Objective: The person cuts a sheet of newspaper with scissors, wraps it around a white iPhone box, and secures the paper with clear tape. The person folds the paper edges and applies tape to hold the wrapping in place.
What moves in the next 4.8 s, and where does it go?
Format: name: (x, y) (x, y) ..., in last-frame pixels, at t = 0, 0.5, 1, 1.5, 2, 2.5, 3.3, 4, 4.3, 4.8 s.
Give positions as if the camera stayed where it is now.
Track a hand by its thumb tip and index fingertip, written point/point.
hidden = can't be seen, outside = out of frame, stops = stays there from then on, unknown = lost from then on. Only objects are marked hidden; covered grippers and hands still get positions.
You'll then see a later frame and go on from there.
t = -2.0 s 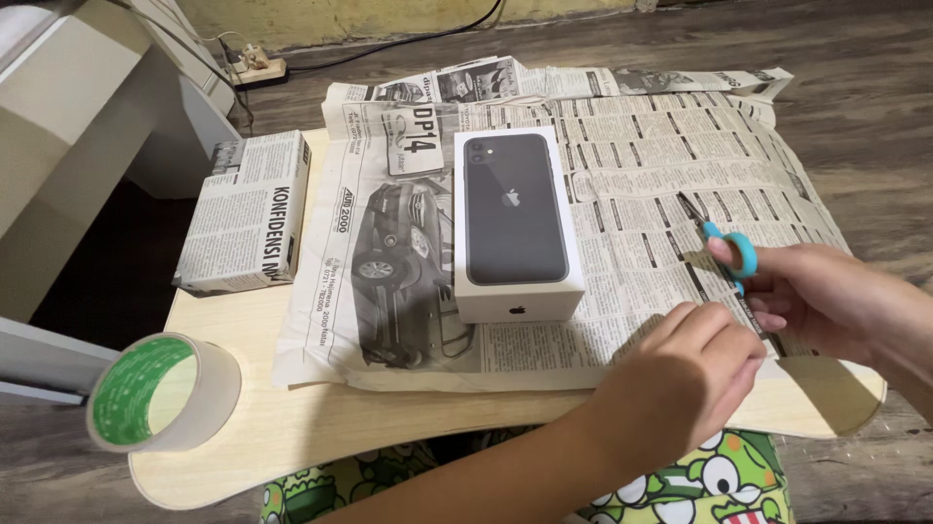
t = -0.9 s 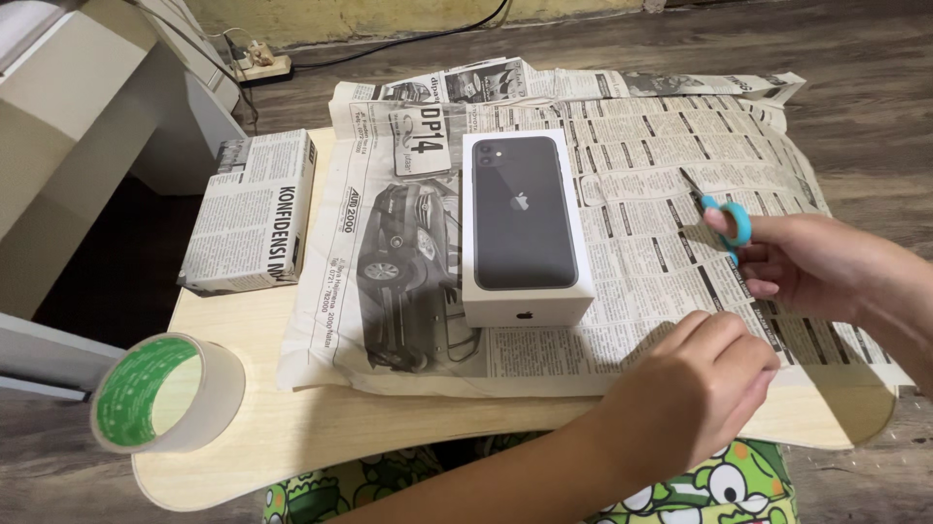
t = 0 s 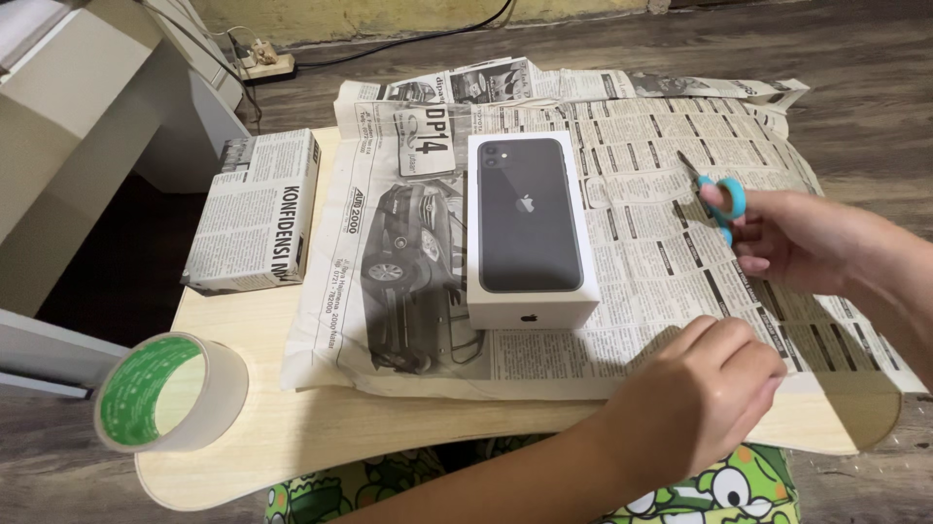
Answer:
scissors with turquoise handles: (710, 189) (706, 181) (701, 164) (697, 150) (693, 143) (704, 155) (631, 191) (629, 187) (490, 135) (336, 133)
white iPhone box: (528, 226) (528, 226) (528, 226) (528, 226) (528, 226) (528, 226) (528, 226) (509, 223) (350, 144) (222, 170)
newspaper sheet: (617, 246) (618, 243) (617, 244) (618, 243) (617, 244) (617, 243) (551, 183) stops
left hand: (774, 391)/(759, 386) (776, 394)/(761, 386) (780, 395)/(766, 384) (782, 397)/(767, 386) (780, 395)/(767, 384) (784, 394)/(769, 381) (495, 205)/(463, 213) (482, 215)/(477, 213) (311, 142)/(340, 150) (199, 147)/(233, 162)
right hand: (702, 191)/(735, 224) (698, 187)/(713, 211) (687, 166)/(721, 194) (688, 148)/(726, 176) (682, 138)/(731, 169) (700, 156)/(734, 182) (608, 211)/(598, 226) (606, 203)/(594, 222) (472, 155)/(458, 167) (316, 154)/(329, 171)

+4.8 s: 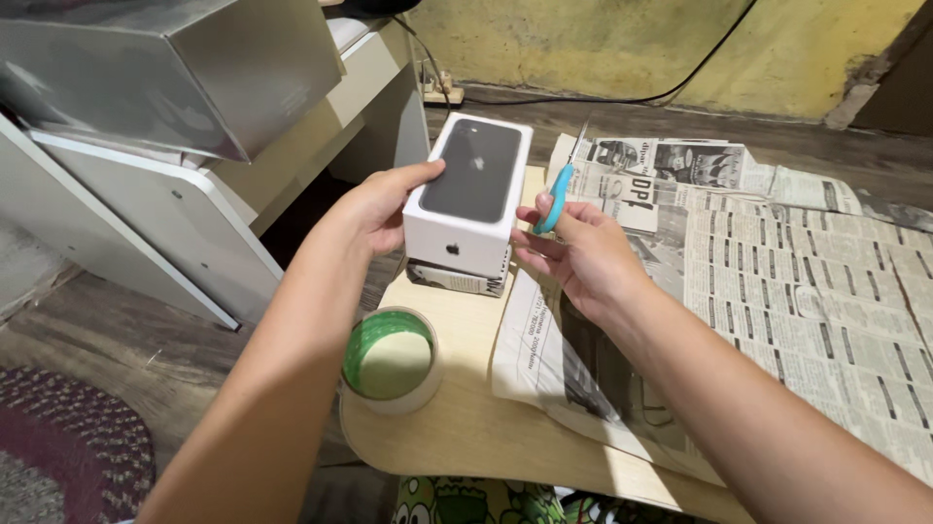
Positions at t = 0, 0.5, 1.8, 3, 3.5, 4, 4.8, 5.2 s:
scissors with turquoise handles: (563, 180) (607, 185) outside hidden hidden hidden (878, 418) (866, 438)
newspaper sheet: (722, 284) (722, 284) (809, 296) (795, 274) (792, 279) (727, 278) (725, 287) (725, 287)
left hand: (438, 163)/(452, 180) (421, 146)/(392, 126) (818, 406)/(764, 312) (673, 349)/(615, 260) (635, 323)/(626, 279) (545, 297)/(540, 275) (754, 418)/(759, 404) (801, 479)/(791, 436)
right hand: (544, 195)/(539, 209) (586, 213)/(579, 222) outside unknown

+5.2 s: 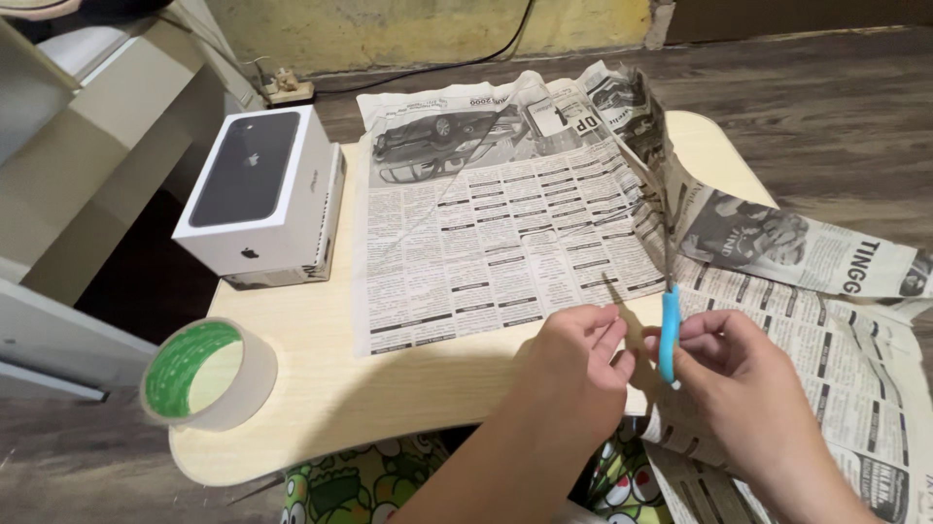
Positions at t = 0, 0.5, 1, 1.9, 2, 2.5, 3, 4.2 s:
scissors with turquoise handles: (671, 303) (699, 289) (743, 319) (738, 349) (770, 274) (793, 179) (797, 163) (768, 179)
left hand: (626, 354)/(619, 321) (605, 304)/(615, 281) (602, 260)/(610, 281) (604, 267)/(614, 294) (603, 270)/(611, 296) (605, 271)/(614, 292) (612, 273)/(624, 293) (616, 263)/(635, 271)
right hand: (672, 345)/(676, 342) (683, 332)/(669, 332) (763, 339)/(748, 379) (754, 361)/(780, 382) (777, 310)/(794, 317) (788, 217)/(829, 205) (788, 211)/(824, 204) (773, 214)/(787, 212)

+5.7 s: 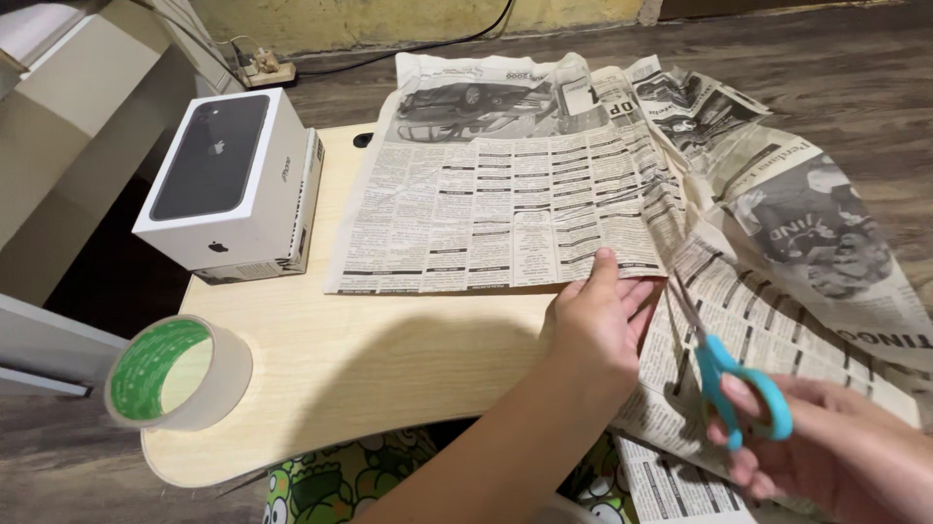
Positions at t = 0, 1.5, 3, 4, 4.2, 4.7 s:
scissors with turquoise handles: (711, 352) (696, 313) (688, 295) (684, 276) (681, 264) (680, 260)
newspaper sheet: (528, 186) (510, 203) stops
left hand: (596, 255)/(622, 268) (607, 258)/(635, 272) (610, 266)/(636, 276) (615, 273)/(634, 282) stops
right hand: (735, 377)/(723, 409) (714, 332)/(708, 378) (709, 311)/(708, 355) (692, 291)/(691, 328) (695, 275)/(694, 318) (690, 276)/(690, 309)

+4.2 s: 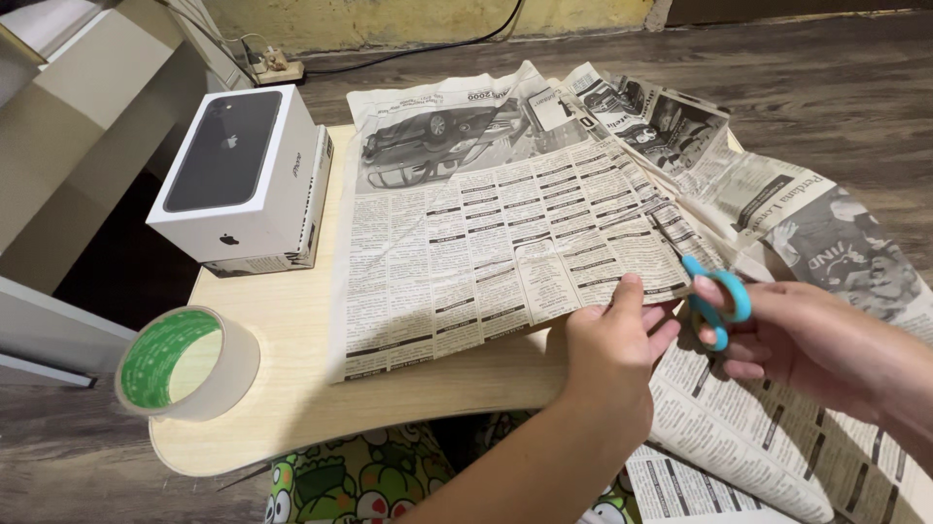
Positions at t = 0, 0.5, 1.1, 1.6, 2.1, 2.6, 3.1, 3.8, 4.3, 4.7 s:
scissors with turquoise handles: (695, 271) (694, 267) (702, 275) (696, 264) (756, 229) (699, 122) (671, 134) (694, 149) (717, 268) (695, 263)
left hand: (629, 277)/(646, 287) (630, 276)/(646, 286) (601, 270)/(630, 279) (596, 264)/(633, 281) (592, 283)/(620, 300) (639, 232)/(649, 245) (622, 222)/(603, 175) (630, 232)/(624, 185) (659, 271)/(625, 186) (657, 269)/(621, 185)
right hand: (709, 283)/(706, 325) (703, 283)/(702, 316) (717, 268)/(718, 323) (708, 268)/(705, 314) (760, 247)/(776, 258) (691, 154)/(700, 154) (651, 158)/(669, 162) (700, 170)/(690, 204) (732, 262)/(742, 311) (708, 259)/(723, 318)

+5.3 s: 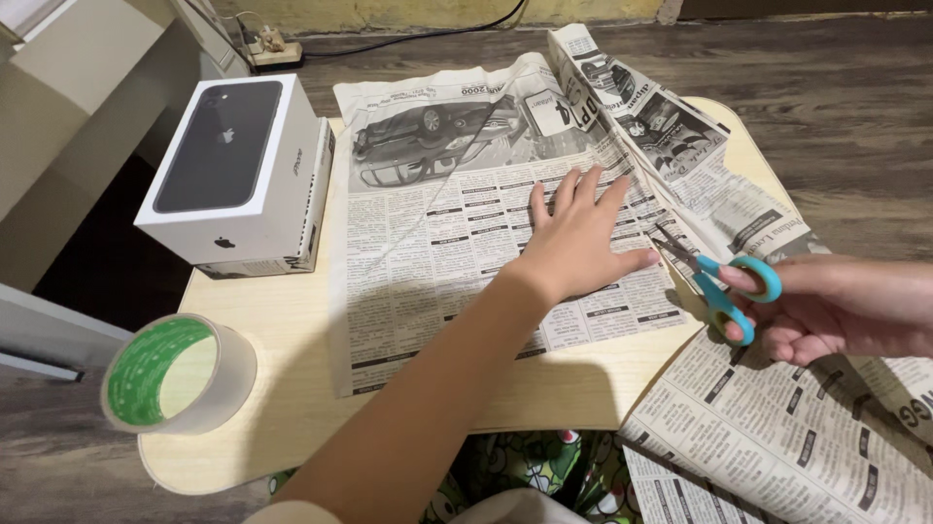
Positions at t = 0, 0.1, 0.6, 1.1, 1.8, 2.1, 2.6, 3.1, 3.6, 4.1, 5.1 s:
scissors with turquoise handles: (707, 274) (707, 273) (714, 278) (695, 267) (692, 247) (698, 254) (708, 272) (700, 278) (697, 281) (691, 281) (689, 281)
left hand: (657, 264)/(623, 177) (660, 268)/(636, 183) (645, 322)/(635, 245) (643, 292)/(651, 242) (657, 298)/(644, 232) (665, 313)/(650, 234) (677, 245)/(660, 191) (636, 231)/(634, 204) (639, 210)/(617, 197) (638, 210)/(630, 189) (632, 207)/(616, 189)
right hand: (722, 271)/(739, 334) (724, 274)/(736, 338) (731, 278)/(740, 341) (710, 267)/(713, 323) (707, 251)/(723, 307) (708, 263)/(721, 311) (717, 285)/(732, 331) (708, 292)/(722, 341) (704, 297)/(722, 344) (699, 293)/(711, 339) (692, 293)/(710, 340)

